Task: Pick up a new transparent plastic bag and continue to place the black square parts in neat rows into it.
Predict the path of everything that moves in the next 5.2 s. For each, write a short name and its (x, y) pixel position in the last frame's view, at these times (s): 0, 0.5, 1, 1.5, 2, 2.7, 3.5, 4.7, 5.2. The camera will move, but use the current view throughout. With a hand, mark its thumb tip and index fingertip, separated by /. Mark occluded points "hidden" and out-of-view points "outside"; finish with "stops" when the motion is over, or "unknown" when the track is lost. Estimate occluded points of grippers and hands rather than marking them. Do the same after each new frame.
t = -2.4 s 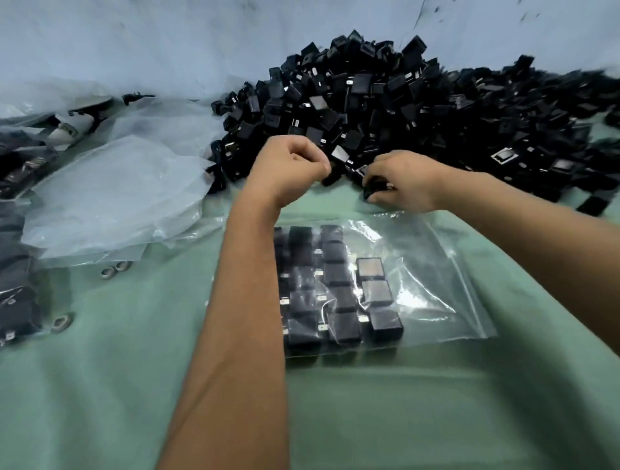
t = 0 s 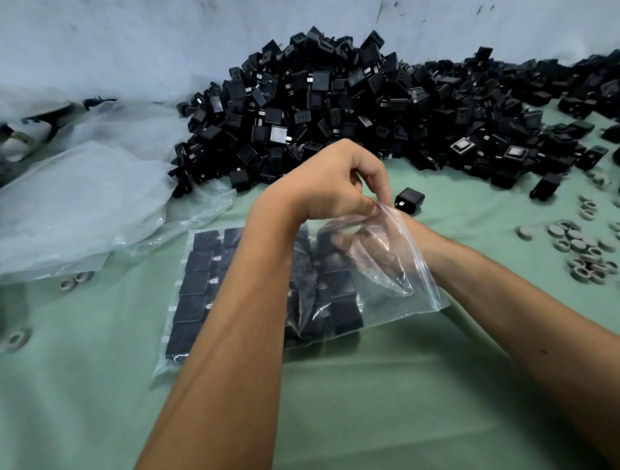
black square part: (409, 201) (409, 202) (395, 230) (369, 225) (355, 223) (355, 227) (352, 224) (339, 223) (330, 224)
left hand: (372, 212)/(386, 208) (374, 217)/(384, 212) (376, 214)/(388, 208) (331, 210)/(333, 203) (323, 210)/(327, 211) (325, 209)/(332, 206) (321, 236)/(330, 212) (314, 191)/(320, 197) (310, 212)/(316, 214)

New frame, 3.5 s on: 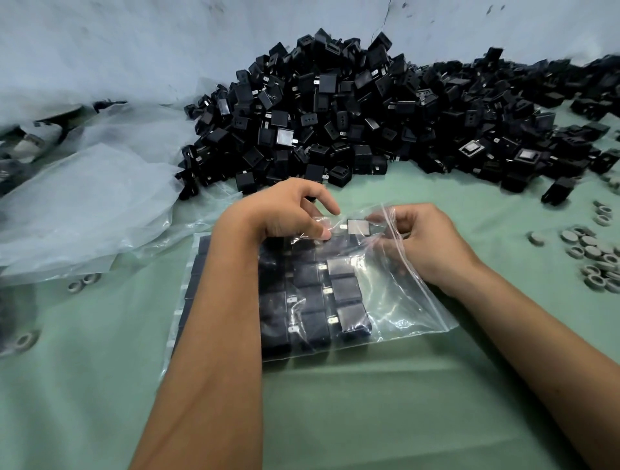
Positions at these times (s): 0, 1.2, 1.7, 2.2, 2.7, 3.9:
black square part: (358, 229) (346, 227) (336, 228) stops
left hand: (327, 239)/(336, 215) (320, 194)/(326, 201) (316, 215)/(322, 217) (324, 211)/(329, 213) (330, 220)/(330, 217) (320, 233)/(316, 229)
right hand: (361, 245)/(360, 227) (367, 224)/(375, 228) (354, 233)/(363, 223) (379, 233)/(371, 215) (376, 228)/(369, 212) (360, 226)/(358, 213)

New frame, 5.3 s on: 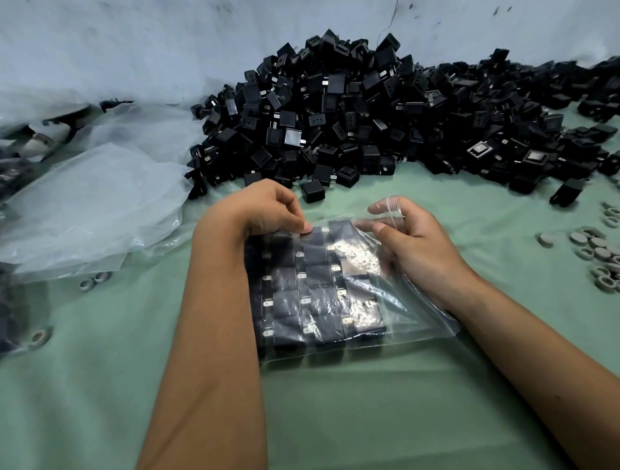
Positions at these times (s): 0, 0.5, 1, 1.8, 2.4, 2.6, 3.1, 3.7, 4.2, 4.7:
black square part: hidden hidden hidden (377, 163) (439, 234) (428, 258) (408, 307) (401, 315) stops
left hand: (311, 231)/(301, 229) (322, 222)/(321, 221) (340, 225)/(330, 224) (342, 203)/(342, 201) (400, 237)/(415, 236) (408, 241)/(417, 233) (407, 235)/(410, 226) (410, 236)/(412, 226) (395, 241)/(400, 234) (391, 241)/(399, 235)
right hand: (373, 223)/(370, 213) (378, 225)/(370, 218) (392, 221)/(391, 216) (364, 172)/(364, 149) (438, 253)/(433, 216) (426, 278)/(415, 247) (416, 291)/(402, 282) (407, 302)/(403, 294) (422, 190)/(419, 192) (390, 179)/(383, 158)

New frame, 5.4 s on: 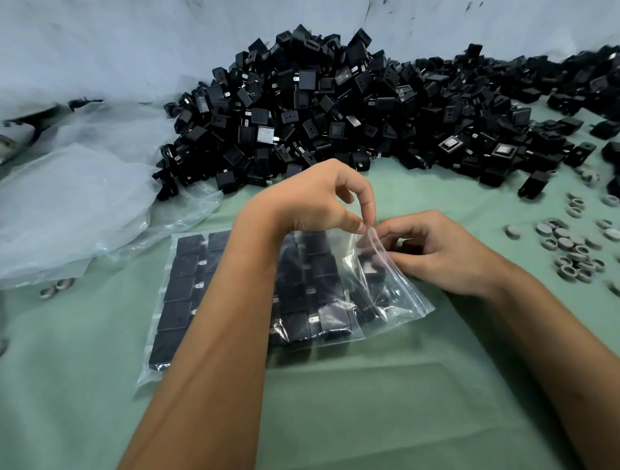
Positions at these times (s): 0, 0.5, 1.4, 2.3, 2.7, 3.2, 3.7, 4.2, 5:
black square part: (372, 268) (369, 281) (363, 282) stops
black square part: hidden hidden hidden (368, 173) (392, 227) (366, 258) (362, 257) (353, 259) (354, 260)
left hand: (365, 233)/(370, 225) (373, 235)/(384, 220) (371, 233)/(383, 216) (346, 211)/(395, 217) (367, 216)/(381, 216) (370, 215)/(382, 213) (373, 215)/(386, 213) (372, 213)/(385, 212) (240, 180)/(256, 173)
right hand: (376, 259)/(361, 249) (374, 276)/(364, 271) (382, 297)/(357, 270) (371, 187)/(365, 166) (396, 247)/(391, 222) (372, 250)/(361, 246) (359, 242)/(365, 253) (359, 253)/(348, 249) (291, 183)/(283, 170)

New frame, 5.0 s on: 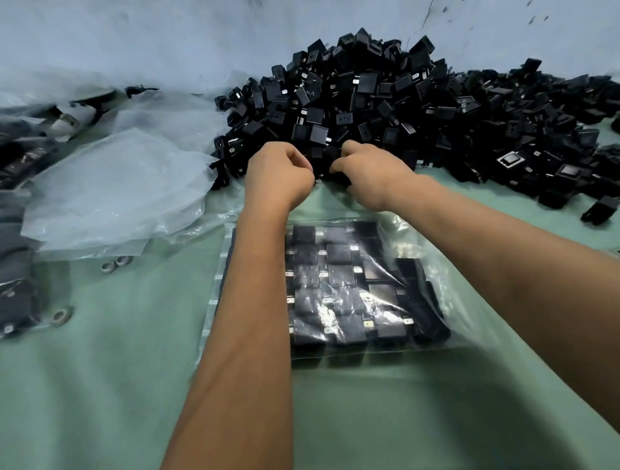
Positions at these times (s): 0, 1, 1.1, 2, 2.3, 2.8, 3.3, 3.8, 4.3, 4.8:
black square part: (338, 174) (450, 230) (449, 233) (409, 244) (404, 246) stops
black square part: hidden hidden hidden hidden hidden (383, 180) (383, 180) (428, 162) (459, 230) (422, 236)
left hand: (297, 177)/(314, 172) (432, 231)/(443, 225) (434, 231)/(445, 222) (434, 217)/(444, 208) (410, 201)/(420, 194) (372, 211)/(380, 209) (363, 217)/(364, 216) (384, 207)/(404, 200) (426, 221)/(440, 223) (432, 221)/(442, 219)
right hand: (342, 184)/(334, 171) (443, 245)/(434, 221) (436, 245)/(432, 227) (412, 243)/(405, 236) (410, 239)/(399, 233) (414, 240)/(403, 238) (399, 174)/(394, 171) (416, 166)/(422, 163) (459, 210)/(454, 219) (429, 220)/(431, 227)

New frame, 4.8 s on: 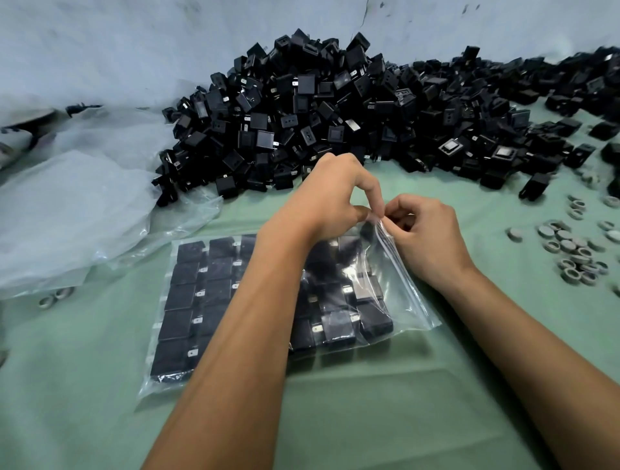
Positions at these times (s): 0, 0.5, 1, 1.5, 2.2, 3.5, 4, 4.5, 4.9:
black square part: (369, 231) (354, 227) (345, 227) (345, 227) (345, 227) (345, 227) (345, 227) hidden hidden
black square part: hidden (345, 168) (345, 168) (345, 168) (345, 168) (344, 168) (401, 194) (415, 264) (408, 303)
left hand: (375, 215)/(383, 213) (324, 206)/(334, 203) (331, 213)/(331, 219) (338, 215)/(330, 220) (337, 220)/(330, 220) (313, 251)/(318, 221) (344, 218)/(352, 201) (388, 258)/(404, 248) (392, 264)/(402, 245)
right hand: (374, 215)/(377, 221) (361, 224)/(362, 217) (390, 200)/(372, 197) (381, 198)/(366, 195) (384, 202)/(370, 202) (363, 176)/(337, 160) (393, 209)/(391, 185) (409, 287)/(396, 261) (414, 310)/(390, 285)

